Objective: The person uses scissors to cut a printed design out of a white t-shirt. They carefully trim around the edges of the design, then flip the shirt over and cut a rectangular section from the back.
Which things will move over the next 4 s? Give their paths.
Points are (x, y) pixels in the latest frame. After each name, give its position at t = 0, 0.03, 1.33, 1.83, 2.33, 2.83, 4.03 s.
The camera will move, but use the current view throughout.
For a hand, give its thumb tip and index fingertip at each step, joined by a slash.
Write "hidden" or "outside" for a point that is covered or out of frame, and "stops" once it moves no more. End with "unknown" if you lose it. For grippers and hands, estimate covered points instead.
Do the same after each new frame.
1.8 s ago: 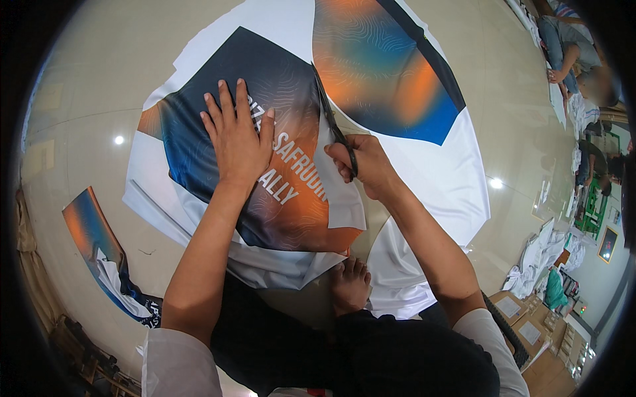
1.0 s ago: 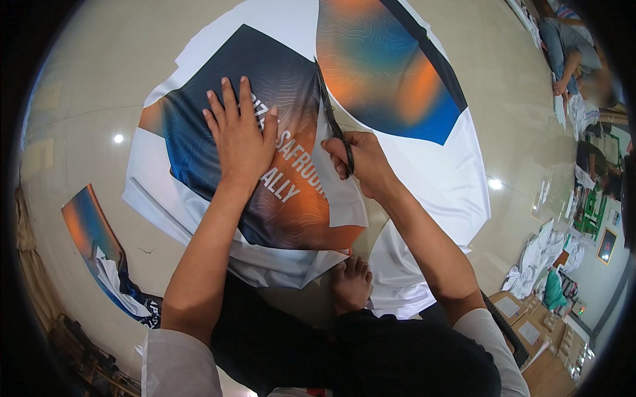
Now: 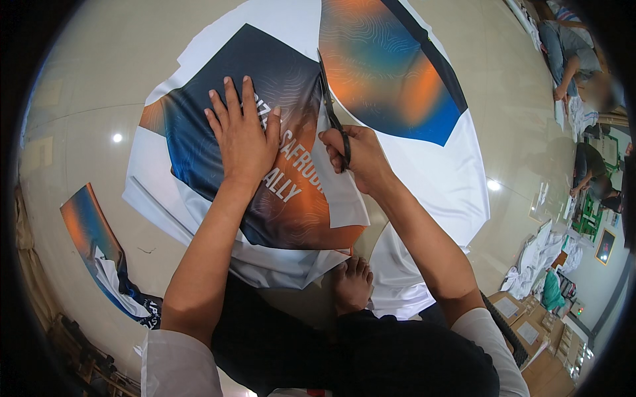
black scissors: (332, 115) (332, 115) (323, 117) (329, 118) (350, 106) (354, 92) (352, 90)
right hand: (322, 137)/(327, 144) (323, 137)/(326, 144) (310, 135)/(315, 144) (318, 137)/(323, 147) (352, 128)/(363, 140) (363, 114)/(375, 120) (364, 115)/(371, 119)

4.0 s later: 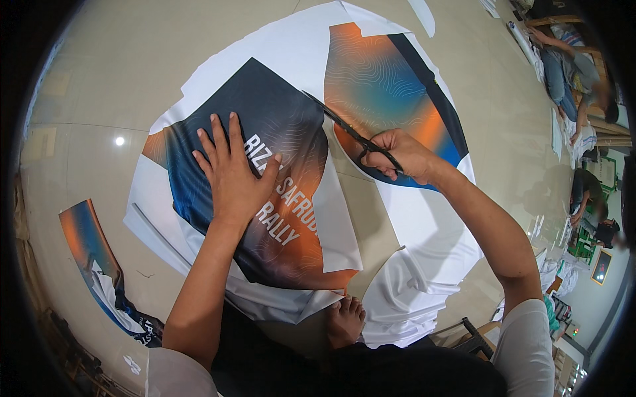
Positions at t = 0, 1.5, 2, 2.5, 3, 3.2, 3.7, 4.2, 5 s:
black scissors: (356, 136) (347, 127) (346, 127) (338, 119) (338, 120) (333, 115) (328, 109) (327, 109) (319, 103)
right hand: (366, 162)/(372, 166) (355, 153)/(372, 156) (357, 153)/(371, 156) (348, 143)/(362, 147) (349, 146)/(359, 148) (345, 140)/(354, 145) (336, 133)/(346, 137) (333, 133)/(345, 138) (320, 126)/(335, 132)

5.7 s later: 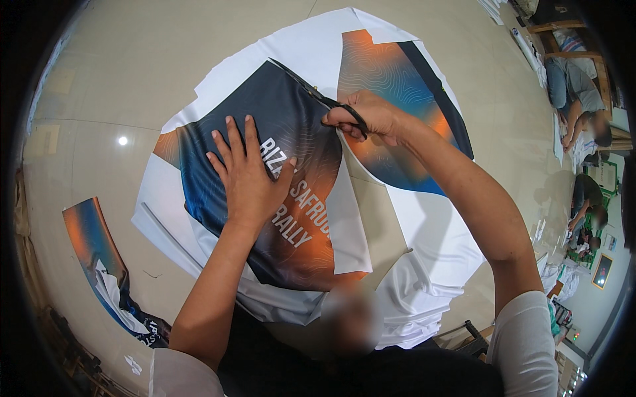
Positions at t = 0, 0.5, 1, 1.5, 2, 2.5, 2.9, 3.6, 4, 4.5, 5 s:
black scissors: (322, 98) (323, 100) (312, 89) (311, 89) (312, 91) (303, 83) (303, 83) (313, 35) (426, 121) (468, 265) (439, 248)
printed jersey panel with white lettering: (267, 184) hidden hidden hidden hidden hidden hidden (265, 181) (249, 180) (297, 205) (393, 225)
white fabric with orange-blue printed sleeve panel: (410, 136) (410, 136) (410, 136) (410, 136) (410, 136) (410, 136) (410, 136) (410, 136) (420, 165) (462, 242) (467, 264)
right hand: (326, 121)/(342, 125) (326, 123)/(342, 125) (317, 112)/(337, 117) (318, 112)/(335, 116) (315, 114)/(330, 118) (304, 105)/(324, 111) (304, 105)/(320, 111) (306, 66)/(327, 72) (422, 141)/(440, 136) (466, 263)/(471, 268) (430, 266)/(444, 265)

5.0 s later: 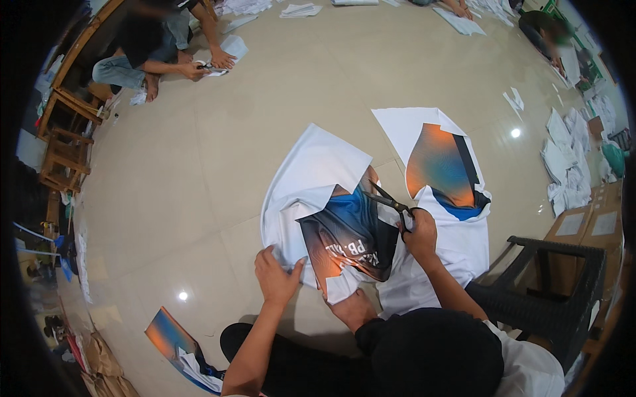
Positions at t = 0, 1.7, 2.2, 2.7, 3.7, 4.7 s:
black scissors: (396, 205) (318, 163) (336, 202) (346, 201) (341, 195) (398, 261)
printed jersey panel with white lettering: (333, 218) (235, 216) (248, 233) (248, 232) (246, 241) (249, 241)
left hand: (303, 261)/(278, 247) (154, 274)/(154, 265) (233, 263)/(215, 253) (327, 237)/(309, 214) (341, 245)/(327, 221) (335, 244)/(318, 223)
right hand: (403, 224)/(412, 213) (312, 189)/(314, 186) (341, 223)/(349, 220) (349, 221)/(362, 214) (336, 226)/(349, 213) (401, 276)/(413, 277)

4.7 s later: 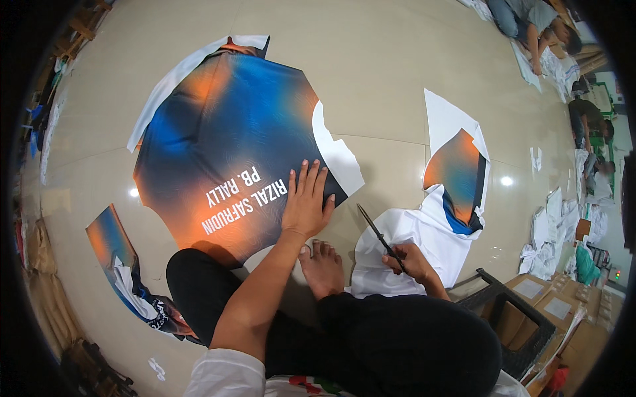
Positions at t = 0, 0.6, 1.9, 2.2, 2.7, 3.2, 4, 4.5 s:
black scissors: (383, 241) (368, 224) (367, 221) (366, 224) (365, 218) (364, 219) (361, 216) (358, 212)
right hand: (381, 257)/(390, 264) (369, 239)/(374, 247) (367, 239)/(375, 247) (368, 244)/(375, 250) (365, 235)/(374, 242) (364, 235)/(374, 243) (357, 229)/(368, 237) (356, 228)/(368, 235)

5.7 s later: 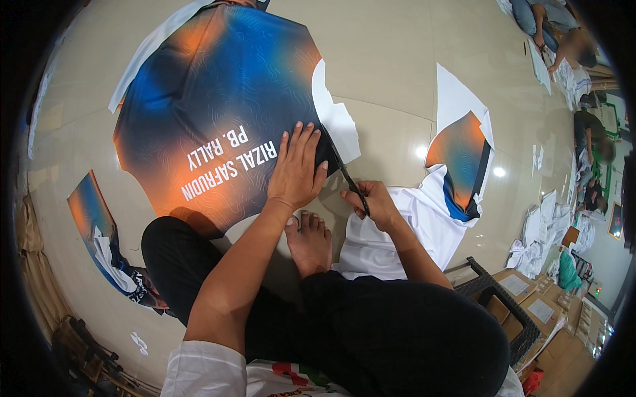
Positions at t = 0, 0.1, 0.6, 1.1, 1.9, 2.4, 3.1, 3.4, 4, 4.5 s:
black scissors: (348, 178) (348, 178) (345, 174) (343, 175) (338, 167) (333, 161) (330, 155) stops
right hand: (341, 193)/(353, 203) (342, 194)/(352, 203) (338, 189)/(348, 197) (336, 191)/(345, 199) (333, 184)/(340, 193) (328, 176)/(337, 187) (323, 169)/(331, 180) (323, 171)/(330, 181) (319, 164)/(330, 176) (317, 166)/(328, 179)

